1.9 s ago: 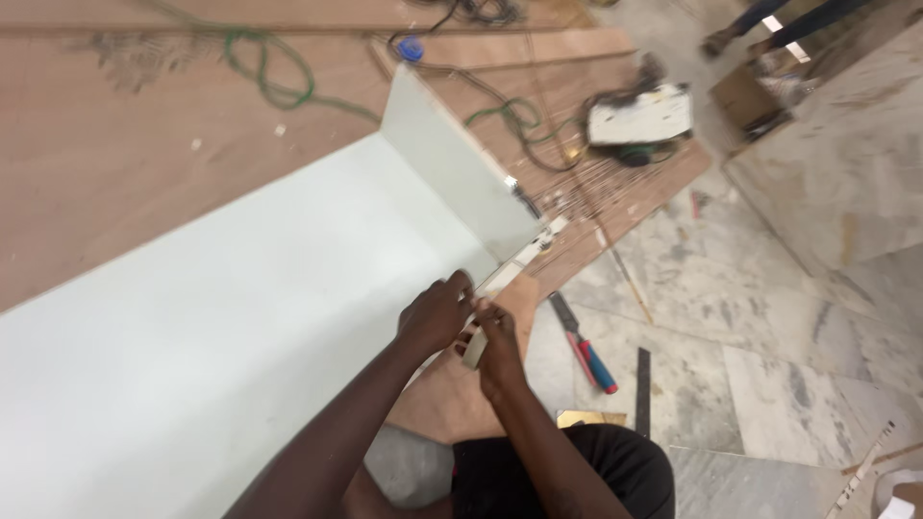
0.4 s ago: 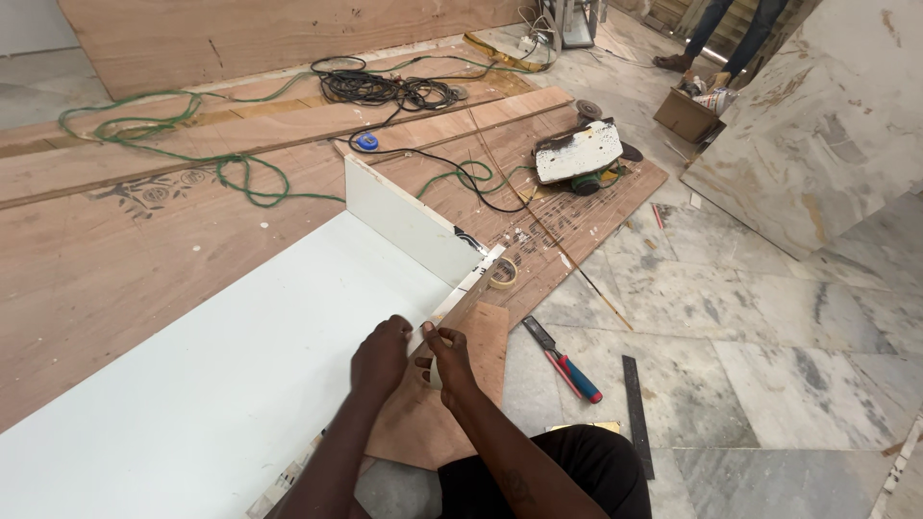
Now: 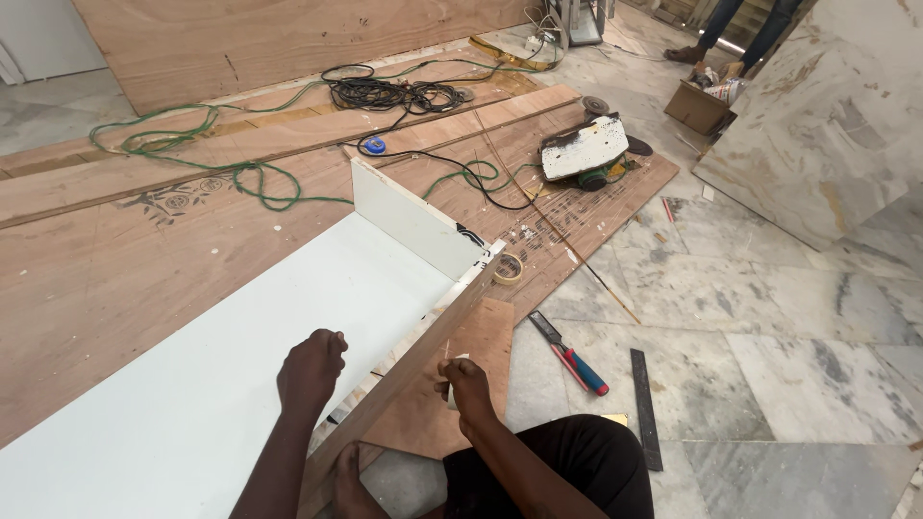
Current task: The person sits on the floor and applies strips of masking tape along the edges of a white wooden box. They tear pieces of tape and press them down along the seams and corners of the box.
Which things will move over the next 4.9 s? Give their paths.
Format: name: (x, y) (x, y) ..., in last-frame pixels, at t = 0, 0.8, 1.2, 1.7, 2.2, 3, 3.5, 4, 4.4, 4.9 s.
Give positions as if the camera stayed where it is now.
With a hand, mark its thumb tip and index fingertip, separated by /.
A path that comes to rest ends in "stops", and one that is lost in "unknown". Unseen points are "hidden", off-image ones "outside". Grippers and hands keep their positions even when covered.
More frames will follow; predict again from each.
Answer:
cream masking tape roll with printed core: (454, 386) (460, 372) (444, 401) (435, 431) (423, 368) (448, 398) (434, 411) (441, 412) (445, 415) (447, 417)
left hand: (341, 337)/(339, 353) (387, 361)/(376, 376) (443, 405)/(426, 382) (426, 415)/(416, 414) (407, 329)/(396, 330) (391, 328)/(382, 328) (383, 339)/(374, 343) stops
right hand: (444, 361)/(440, 369) (449, 398)/(475, 332) (440, 433)/(457, 356) (436, 451)/(443, 382) (420, 358)/(431, 341) (450, 370)/(445, 378) (439, 380)/(435, 388) (442, 379)/(441, 389) (443, 385)/(442, 393) (449, 388)/(449, 397)

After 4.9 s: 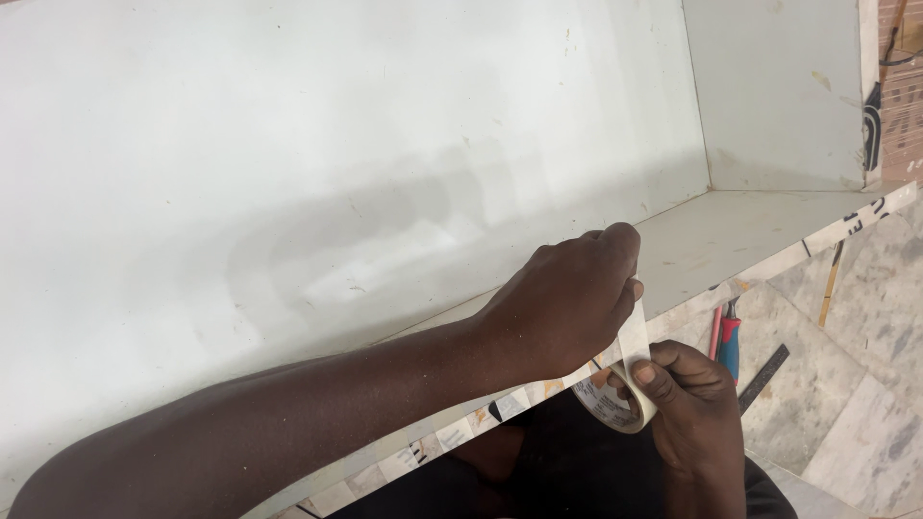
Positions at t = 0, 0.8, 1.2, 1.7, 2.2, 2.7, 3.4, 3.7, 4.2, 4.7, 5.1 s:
cream masking tape roll with printed core: (614, 395) (601, 386) (607, 385) (575, 357) (569, 350) (550, 330) (658, 369) (731, 353) (749, 304) (745, 314) (722, 296)
left hand: (637, 284)/(608, 283) (608, 308)/(594, 310) (605, 311)/(594, 301) (619, 365)/(599, 325) (575, 322)/(587, 302) (566, 324)/(586, 298) (694, 386)/(715, 364) (638, 276)/(599, 275) (691, 334)/(707, 281) (772, 295)/(744, 275) (668, 315)/(669, 309)
right hand: (645, 362)/(630, 365) (626, 346)/(618, 333) (621, 334)/(618, 327) (603, 304)/(602, 308) (596, 311)/(578, 304) (567, 282)/(556, 287) (661, 399)/(685, 345) (711, 352)/(752, 323) (740, 296)/(784, 271) (793, 276)/(778, 243) (770, 261)/(757, 239)

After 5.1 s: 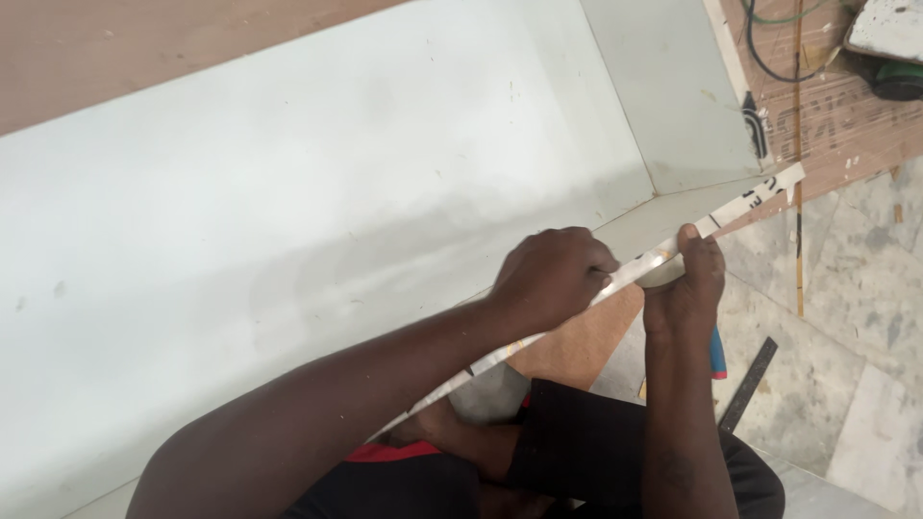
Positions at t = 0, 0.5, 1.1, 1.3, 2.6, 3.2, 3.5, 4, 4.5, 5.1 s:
cream masking tape roll with printed core: (662, 271) (651, 266) (665, 283) (631, 342) (594, 330) (595, 336) (587, 329) (565, 305) (558, 305) (552, 300)
left hand: (606, 282)/(609, 279) (607, 263)/(618, 253) (578, 237)/(554, 231) (641, 333)/(627, 285) (585, 215)/(566, 215) (589, 214)/(569, 218) (581, 216)/(564, 219) (565, 231)/(546, 229) (589, 255)/(558, 246) (560, 263)/(562, 242)
right hand: (690, 234)/(682, 220) (679, 225)/(682, 213) (678, 268)/(680, 246) (630, 348)/(639, 298) (603, 302)/(587, 291) (605, 290)/(594, 304) (596, 285)/(586, 301) (576, 268)/(565, 282) (572, 267)/(561, 275) (568, 259)/(551, 260)

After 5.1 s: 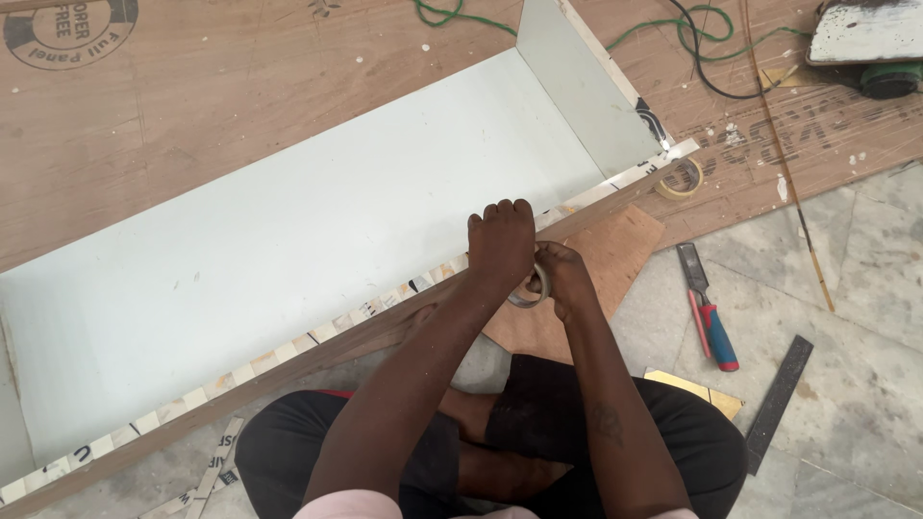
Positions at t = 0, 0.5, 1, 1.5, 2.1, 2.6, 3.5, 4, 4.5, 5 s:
cream masking tape roll with printed core: (528, 284) (528, 282) (624, 286) (585, 320) (583, 252) (664, 234) (656, 238) (628, 247) (611, 251) (586, 258)
left hand: (523, 247)/(516, 226) (514, 230)/(517, 222) (557, 238)/(535, 214) (593, 299)/(576, 299) (582, 226)/(577, 221) (579, 207)/(602, 163) (559, 225)/(580, 185) (600, 214)/(616, 163) (614, 201)/(601, 206) (577, 180)/(562, 199)
right hand: (535, 248)/(523, 251) (533, 248)/(528, 255) (617, 282)/(627, 253) (580, 326)/(581, 283) (591, 250)/(600, 229) (681, 232)/(706, 226) (668, 235)/(693, 223) (640, 246)/(657, 222) (620, 242)/(637, 221) (592, 234)/(590, 234)

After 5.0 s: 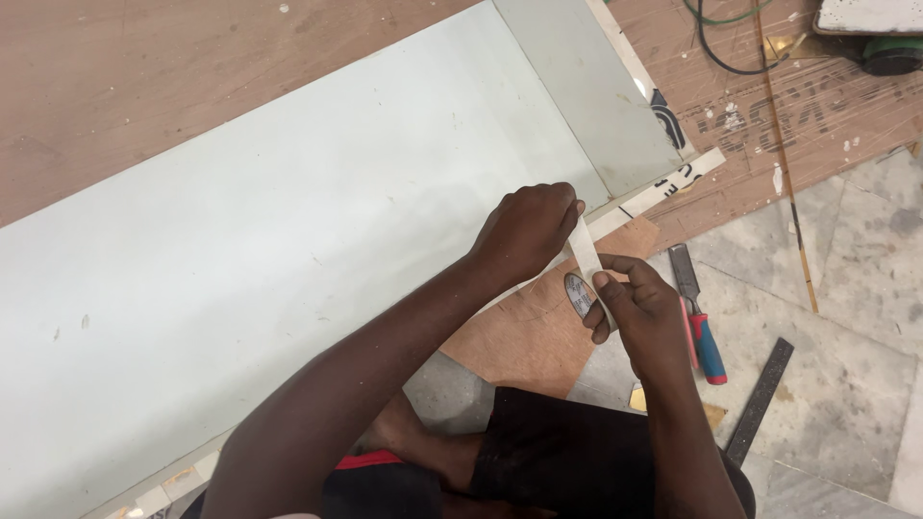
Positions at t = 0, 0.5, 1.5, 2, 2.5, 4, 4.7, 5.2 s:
cream masking tape roll with printed core: (588, 298) (571, 301) (548, 293) (548, 290) (542, 286) (683, 255) (649, 248) (646, 266)
left hand: (579, 203)/(558, 222) (554, 204)/(541, 228) (551, 234)/(543, 242) (573, 257)/(535, 237) (539, 252)/(536, 229) (582, 223)/(544, 239) (647, 235)/(629, 197) (649, 217)/(629, 220)
right hand: (597, 274)/(591, 264) (577, 277)/(570, 268) (555, 255)/(557, 265) (555, 252)/(551, 253) (553, 251)/(538, 252) (697, 240)/(718, 222) (640, 262)/(668, 211) (633, 268)/(670, 207)

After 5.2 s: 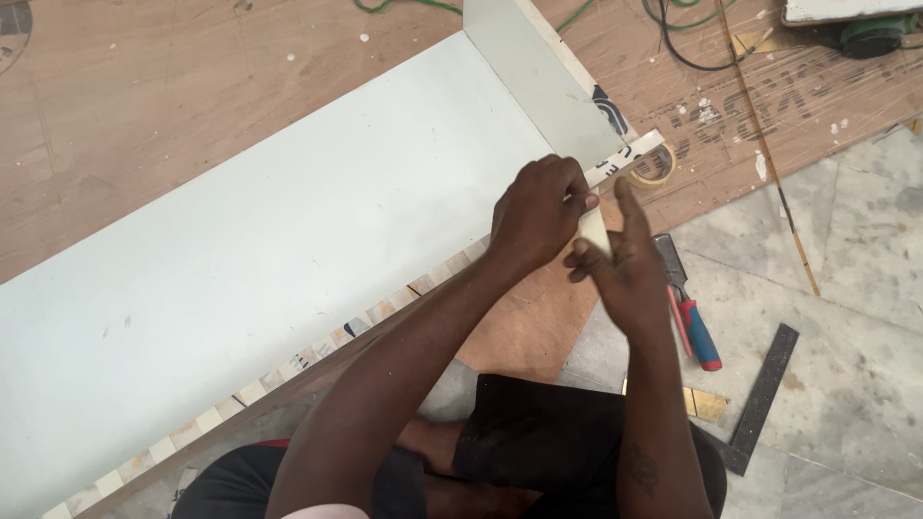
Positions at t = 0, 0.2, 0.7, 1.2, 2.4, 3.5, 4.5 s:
cream masking tape roll with printed core: (593, 241) (589, 245) (582, 276) (571, 276) (549, 263) (548, 266) (561, 253)
left hand: (591, 196)/(574, 201) (578, 175)/(564, 181) (540, 168)/(526, 179) (531, 165)/(521, 177) (530, 193)/(517, 197) (541, 231)/(533, 210) (525, 206)/(530, 201)
right hand: (578, 242)/(611, 186) (598, 226)/(599, 206) (583, 249)/(571, 241) (575, 250)/(566, 247) (552, 229)/(550, 243) (549, 227)/(543, 229) (579, 219)/(575, 219)

